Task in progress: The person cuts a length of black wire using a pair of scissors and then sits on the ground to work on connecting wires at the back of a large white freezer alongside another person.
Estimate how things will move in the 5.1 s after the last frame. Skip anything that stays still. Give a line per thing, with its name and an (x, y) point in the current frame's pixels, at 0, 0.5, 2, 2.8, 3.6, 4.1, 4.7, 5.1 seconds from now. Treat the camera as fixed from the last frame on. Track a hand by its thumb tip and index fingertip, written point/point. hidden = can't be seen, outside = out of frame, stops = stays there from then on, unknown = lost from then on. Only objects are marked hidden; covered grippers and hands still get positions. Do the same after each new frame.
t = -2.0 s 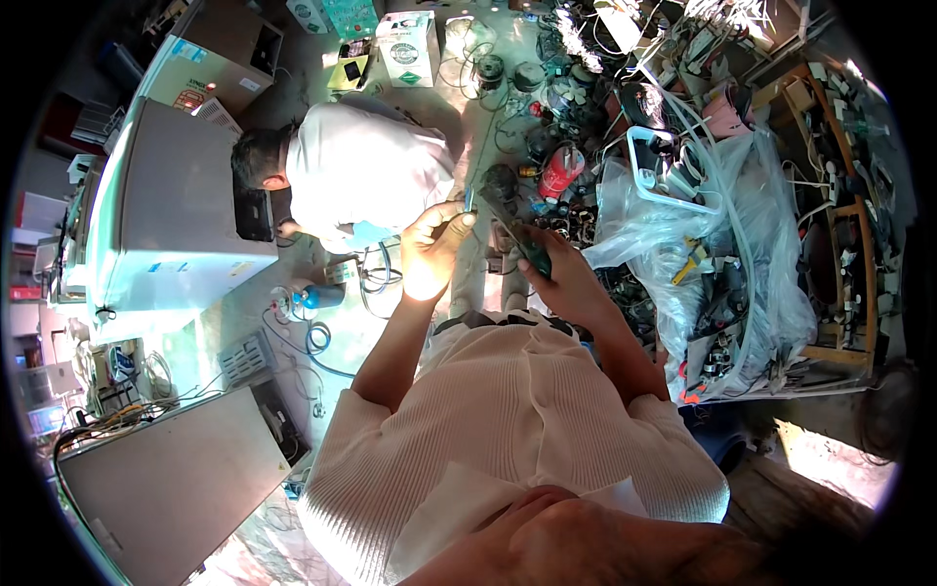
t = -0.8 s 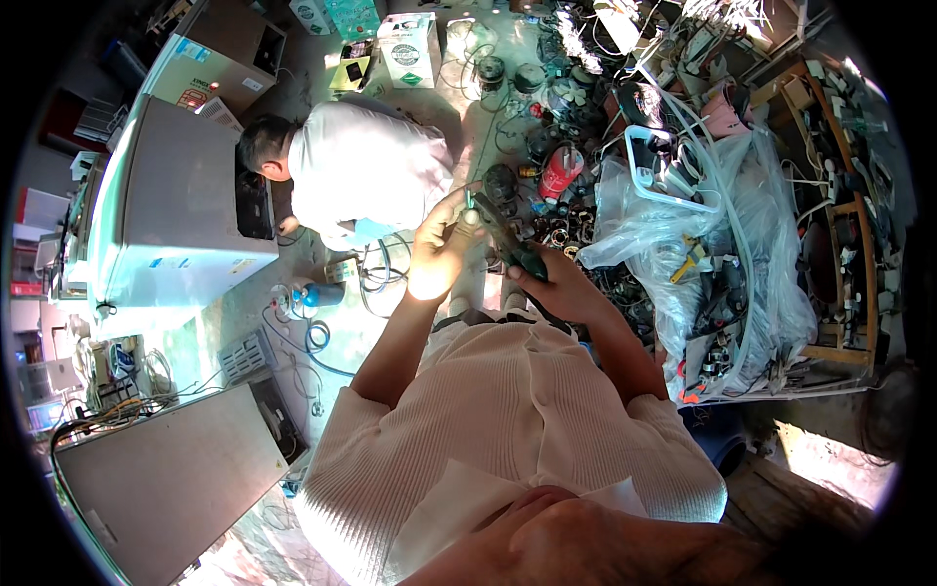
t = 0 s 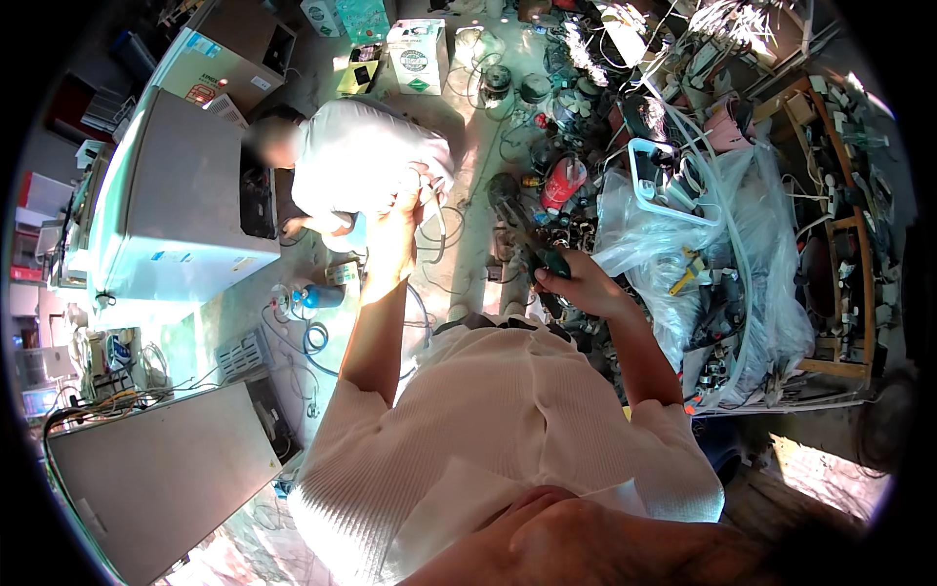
green-handled cutting pliers: (537, 243) (525, 245) (477, 230) (474, 252) (563, 241) (573, 239) (572, 205) (496, 236)
short electrical cable: (433, 205) (470, 218) (457, 207) (443, 216) (513, 197) (526, 200) (531, 191) (521, 182)
left hand: (410, 174)/(421, 168) (465, 202)/(465, 194) (442, 181)/(450, 179) (428, 201)/(431, 200) (506, 211)/(506, 192) (512, 188)/(522, 206) (511, 187)/(520, 199) (478, 198)/(487, 199)
right hand: (540, 274)/(541, 276) (549, 269)/(548, 217) (469, 250)/(475, 259) (468, 269)/(476, 276) (566, 258)/(545, 251) (581, 254)/(556, 250) (575, 223)/(555, 222) (499, 276)/(508, 252)

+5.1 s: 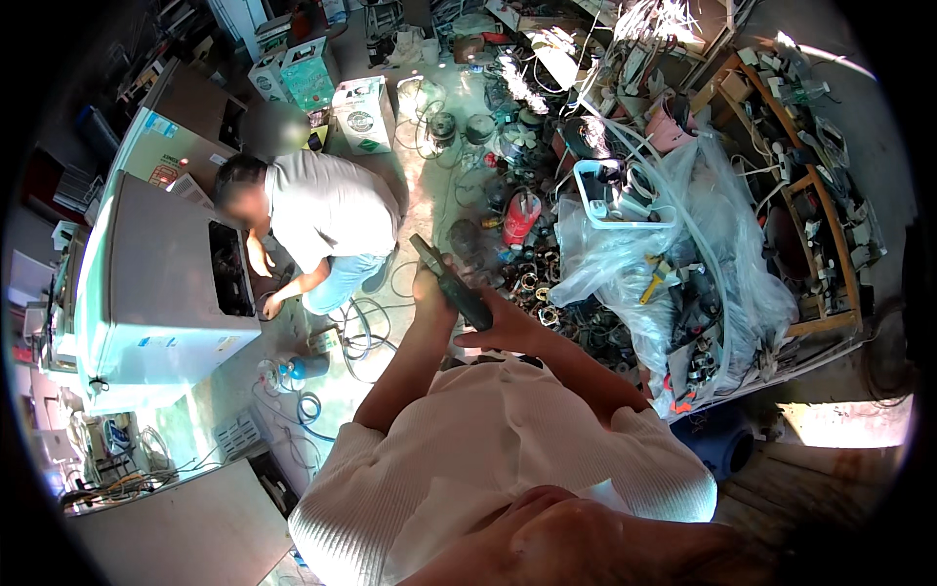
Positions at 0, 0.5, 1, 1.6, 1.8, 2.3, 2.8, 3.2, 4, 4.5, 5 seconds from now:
green-handled cutting pliers: (455, 289) (523, 251) (495, 287) (493, 284) (493, 286) (489, 298) (493, 298) (485, 296) (526, 331) (559, 219) (482, 267)
short electrical cable: (469, 234) (453, 225) (464, 235) (461, 265) (461, 266) (459, 276) (455, 291) (451, 293) (469, 352) hidden hidden
left hand: (434, 255)/(443, 255) (427, 232)/(441, 232) (447, 248)/(441, 256) (456, 258)/(446, 262) (457, 258)/(450, 258) (465, 280)/(456, 281) (485, 301)/(475, 295) (480, 297)/(467, 304) (478, 377)/(478, 356) (332, 298)/(371, 289) (448, 292)/(450, 276)
right hand: (464, 326)/(470, 301) (497, 283)/(487, 284) (493, 321)/(489, 300) (489, 316)/(492, 292) (489, 317)/(491, 296) (489, 319)/(495, 295) (494, 320)/(493, 299) (491, 314)/(491, 292) (562, 337)/(530, 297) (588, 265)/(553, 256) (466, 290)/(462, 281)

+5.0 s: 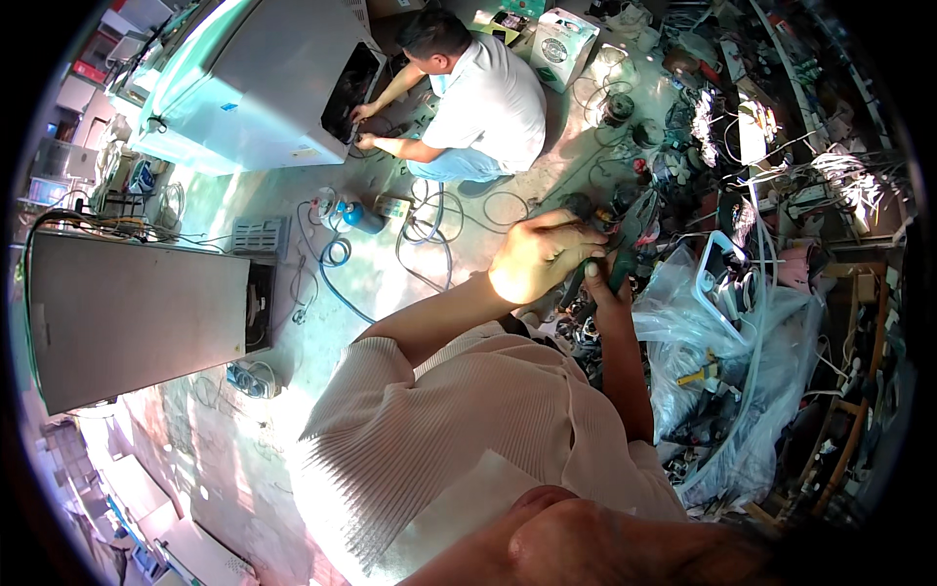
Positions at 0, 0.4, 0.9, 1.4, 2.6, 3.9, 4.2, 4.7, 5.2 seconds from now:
green-handled cutting pliers: (615, 256) (587, 268) (606, 250) (604, 255) (641, 274) (606, 295) (601, 288) stops
short electrical cable: hidden hidden (572, 232) (566, 234) (584, 260) (582, 247) stops
left hand: (587, 258)/(600, 246) (532, 287)/(542, 280) (511, 198)/(517, 201) (567, 235)/(571, 235) (578, 256)/(582, 264) (584, 237)/(588, 232) (587, 245)/(590, 243) (582, 255)/(585, 253) (582, 250)/(584, 253)
right hand: (589, 265)/(588, 253) (579, 288)/(588, 264) (586, 269)/(589, 258) (581, 273)/(579, 264) (613, 287)/(613, 275) (592, 326)/(587, 317) (589, 317)/(592, 310) stops

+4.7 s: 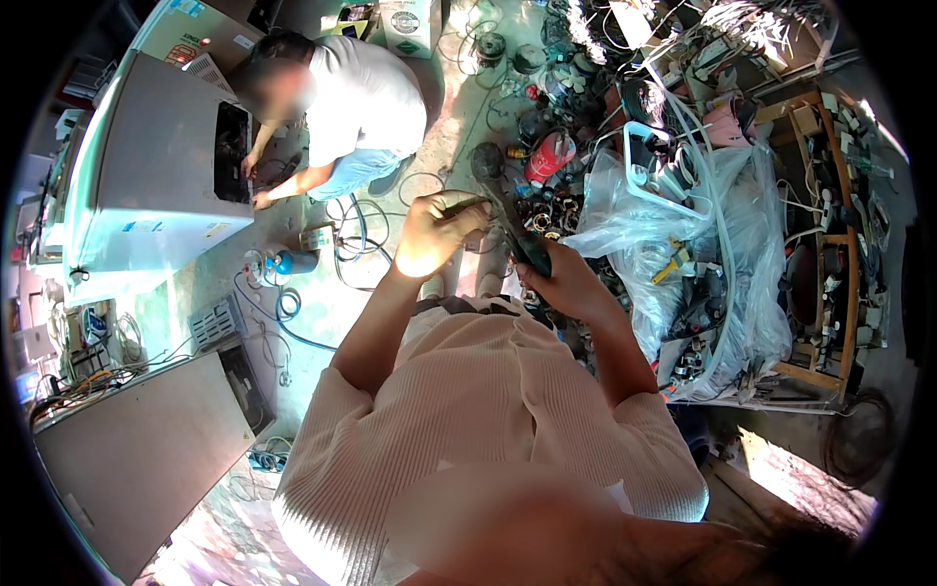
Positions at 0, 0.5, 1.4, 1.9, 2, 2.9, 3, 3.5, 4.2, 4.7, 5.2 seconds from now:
green-handled cutting pliers: (521, 236) (520, 236) (521, 238) (521, 243) (521, 244) (522, 249) (523, 250) (568, 217) (577, 205) (556, 206) (525, 243)
short electrical cable: (477, 207) (479, 208) (478, 211) (490, 229) (490, 233) (498, 245) (499, 245) (509, 235) (518, 229) (519, 226) (485, 207)
left hand: (482, 214)/(486, 210) (480, 209)/(486, 210) (485, 215)/(492, 219) (518, 238)/(504, 232) (520, 242)/(507, 232) (512, 249)/(477, 256) (512, 246)/(477, 256) (499, 207)/(493, 225) (506, 232)/(509, 217) (503, 225)/(506, 223) (487, 209)/(485, 202)
right hand: (520, 267)/(525, 260) (517, 265)/(523, 261) (519, 266)/(520, 256) (523, 266)/(526, 245) (522, 267)/(525, 245) (522, 268)/(530, 248) (520, 268)/(527, 252) (545, 238)/(537, 228) (534, 231)/(540, 215) (531, 231)/(531, 224) (522, 273)/(525, 262)

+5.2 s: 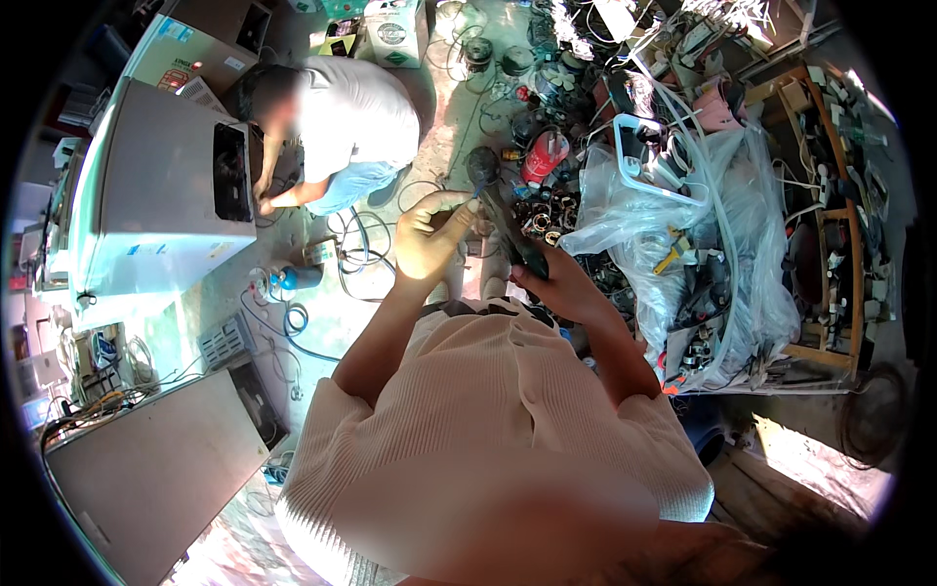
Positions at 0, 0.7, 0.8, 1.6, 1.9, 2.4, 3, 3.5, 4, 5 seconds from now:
green-handled cutting pliers: (517, 240) (515, 237) (514, 237) (514, 240) (510, 242) (506, 244) (509, 246) (553, 206) (534, 214) (546, 195)
short electrical cable: (473, 208) (478, 219) (478, 220) (482, 226) (481, 234) (477, 237) (482, 240) (494, 218) (470, 204) (505, 231)
left hand: (474, 210)/(472, 203) (481, 222)/(480, 218) (481, 223)/(480, 219) (489, 236)/(486, 233) (505, 244)/(485, 235) (500, 249)/(467, 257) (497, 247)/(470, 259) (503, 220)/(479, 237) (470, 210)/(489, 215) (497, 243)/(498, 238)
right hand: (516, 271)/(518, 260) (516, 262)/(520, 234) (515, 264)/(519, 239) (518, 255)/(526, 233) (517, 259)/(522, 239) (515, 262)/(518, 239) (521, 265)/(519, 238) (525, 233)/(520, 222) (511, 245)/(516, 229) (527, 213)/(530, 200)

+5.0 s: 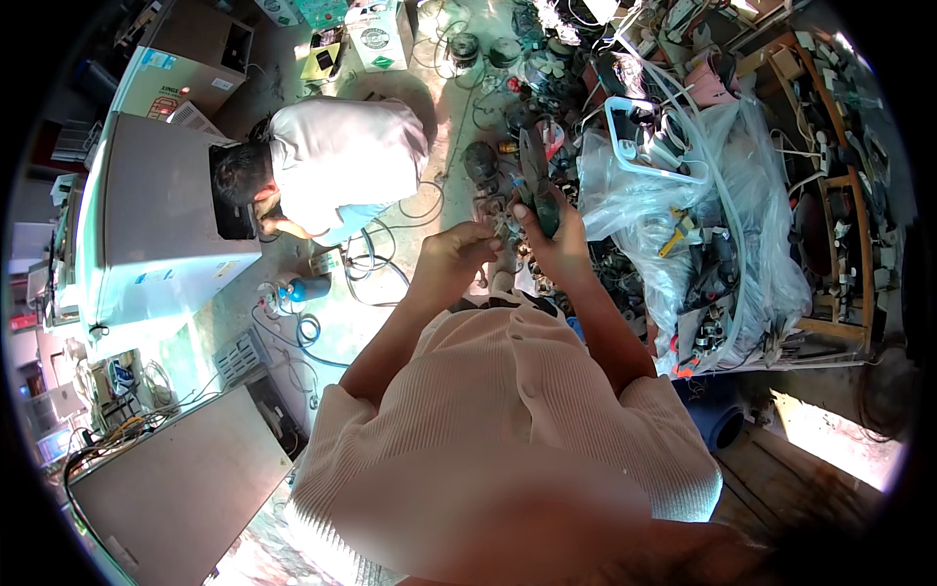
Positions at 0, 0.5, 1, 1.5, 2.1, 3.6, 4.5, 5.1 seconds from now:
green-handled cutting pliers: (537, 190) (511, 220) (510, 230) (508, 233) (505, 237) (503, 235) stops
short electrical cable: (499, 230) (445, 200) (465, 209) (464, 221) (460, 225) (472, 225) stops
left hand: (492, 242)/(493, 237) (449, 207)/(459, 201) (464, 216)/(468, 211) (467, 229)/(473, 226) (466, 229)/(471, 228) (496, 231)/(482, 222) (494, 232)/(492, 227) (496, 227)/(481, 238)
right hand: (519, 211)/(521, 196) (517, 250)/(507, 246) (516, 254)/(514, 232) (515, 257)/(515, 236) (515, 258)/(515, 240) (504, 250)/(505, 233) (507, 247)/(509, 229) (506, 248)/(511, 227)

